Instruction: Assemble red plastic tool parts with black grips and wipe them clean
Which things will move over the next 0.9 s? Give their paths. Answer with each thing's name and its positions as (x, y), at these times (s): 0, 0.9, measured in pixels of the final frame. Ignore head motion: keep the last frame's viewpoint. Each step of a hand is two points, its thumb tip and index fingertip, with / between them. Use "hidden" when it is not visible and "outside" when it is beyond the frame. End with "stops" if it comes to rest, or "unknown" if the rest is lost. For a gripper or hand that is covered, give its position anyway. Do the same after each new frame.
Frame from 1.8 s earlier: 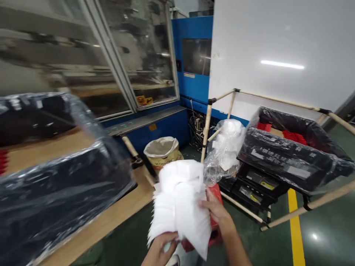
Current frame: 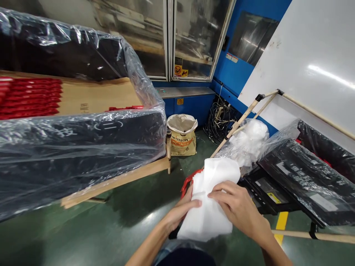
stack of white foam sleeves: (210, 199) (158, 247)
left hand: (201, 202)/(200, 180) (150, 248)/(188, 208)
right hand: (218, 198)/(208, 200) (173, 249)/(170, 258)

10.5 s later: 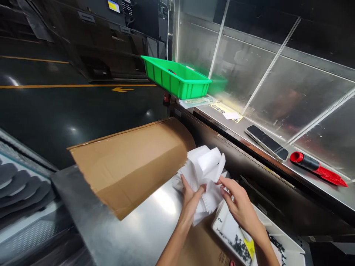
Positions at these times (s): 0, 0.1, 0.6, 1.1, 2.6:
stack of white foam sleeves: (201, 180) (200, 180) (199, 174) (220, 166) (204, 171)
right hand: (223, 191)/(215, 184) (223, 189)/(219, 180) (206, 194)/(207, 181) (225, 173)/(225, 166) (210, 181)/(219, 167)

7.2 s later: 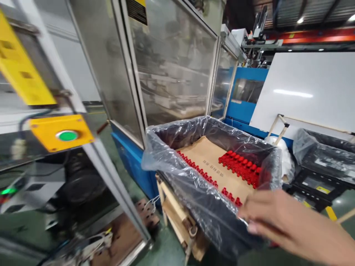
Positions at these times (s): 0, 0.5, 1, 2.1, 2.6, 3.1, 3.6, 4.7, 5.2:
red plastic tool housing: hidden hidden (206, 142) (205, 125) (190, 112) (193, 115) (195, 118) (192, 116) (192, 117)
red plastic tool housing: hidden hidden hidden hidden hidden (204, 132) (202, 121) (196, 130) (196, 130)
right hand: (245, 227)/(237, 232) (215, 163)/(216, 160) (212, 134)/(212, 134) (217, 147)/(217, 144) (219, 161)/(216, 160) (212, 120)/(210, 121) (208, 108)/(206, 108) unknown

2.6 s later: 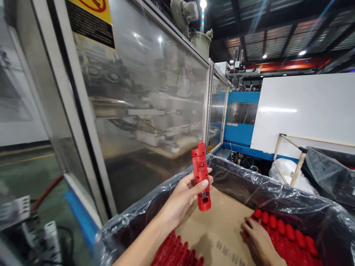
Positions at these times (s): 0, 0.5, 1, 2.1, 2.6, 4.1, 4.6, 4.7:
red plastic tool housing: (201, 177) (209, 183) (213, 190) (205, 181) (205, 183) (193, 183) (200, 189) (205, 192)
red plastic tool housing: hidden (226, 203) (228, 194) (224, 229) stops
red plastic tool housing: hidden hidden hidden (283, 229) (270, 218) (233, 176) (251, 183) (271, 187)
red plastic tool housing: hidden hidden hidden (284, 229) (284, 229) (274, 227) (256, 212) (254, 213)
left hand: (210, 180)/(210, 171) (217, 191)/(217, 179) (219, 199)/(215, 190) (216, 182)/(212, 172) (218, 187)/(214, 174) (204, 181)/(210, 177) (213, 190)/(214, 184) (219, 195)/(218, 188)
right hand: (247, 233)/(240, 228) (239, 181)/(232, 177) (239, 169)/(230, 164) unknown

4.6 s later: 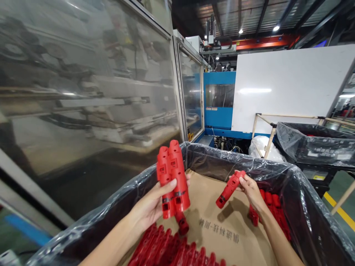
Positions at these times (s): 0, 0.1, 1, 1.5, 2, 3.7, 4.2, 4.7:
red plastic tool housing: (165, 183) (170, 185) (179, 202) (155, 177) (166, 184) hidden hidden hidden
red plastic tool housing: (179, 176) (185, 181) hidden (173, 168) (185, 181) hidden hidden hidden
red plastic tool housing: (230, 189) (226, 191) (205, 195) (176, 166) (186, 175) hidden hidden hidden
red plastic tool housing: (258, 202) (258, 202) (258, 202) (255, 197) (233, 183) hidden hidden hidden
left hand: (180, 181)/(182, 174) (185, 185)/(186, 177) (185, 215)/(197, 199) (164, 173)/(172, 167) (180, 181)/(182, 175) unknown
right hand: (239, 177)/(233, 171) (237, 174)/(228, 167) (209, 169)/(199, 166) (243, 210)/(243, 204) (242, 173)/(235, 166) unknown

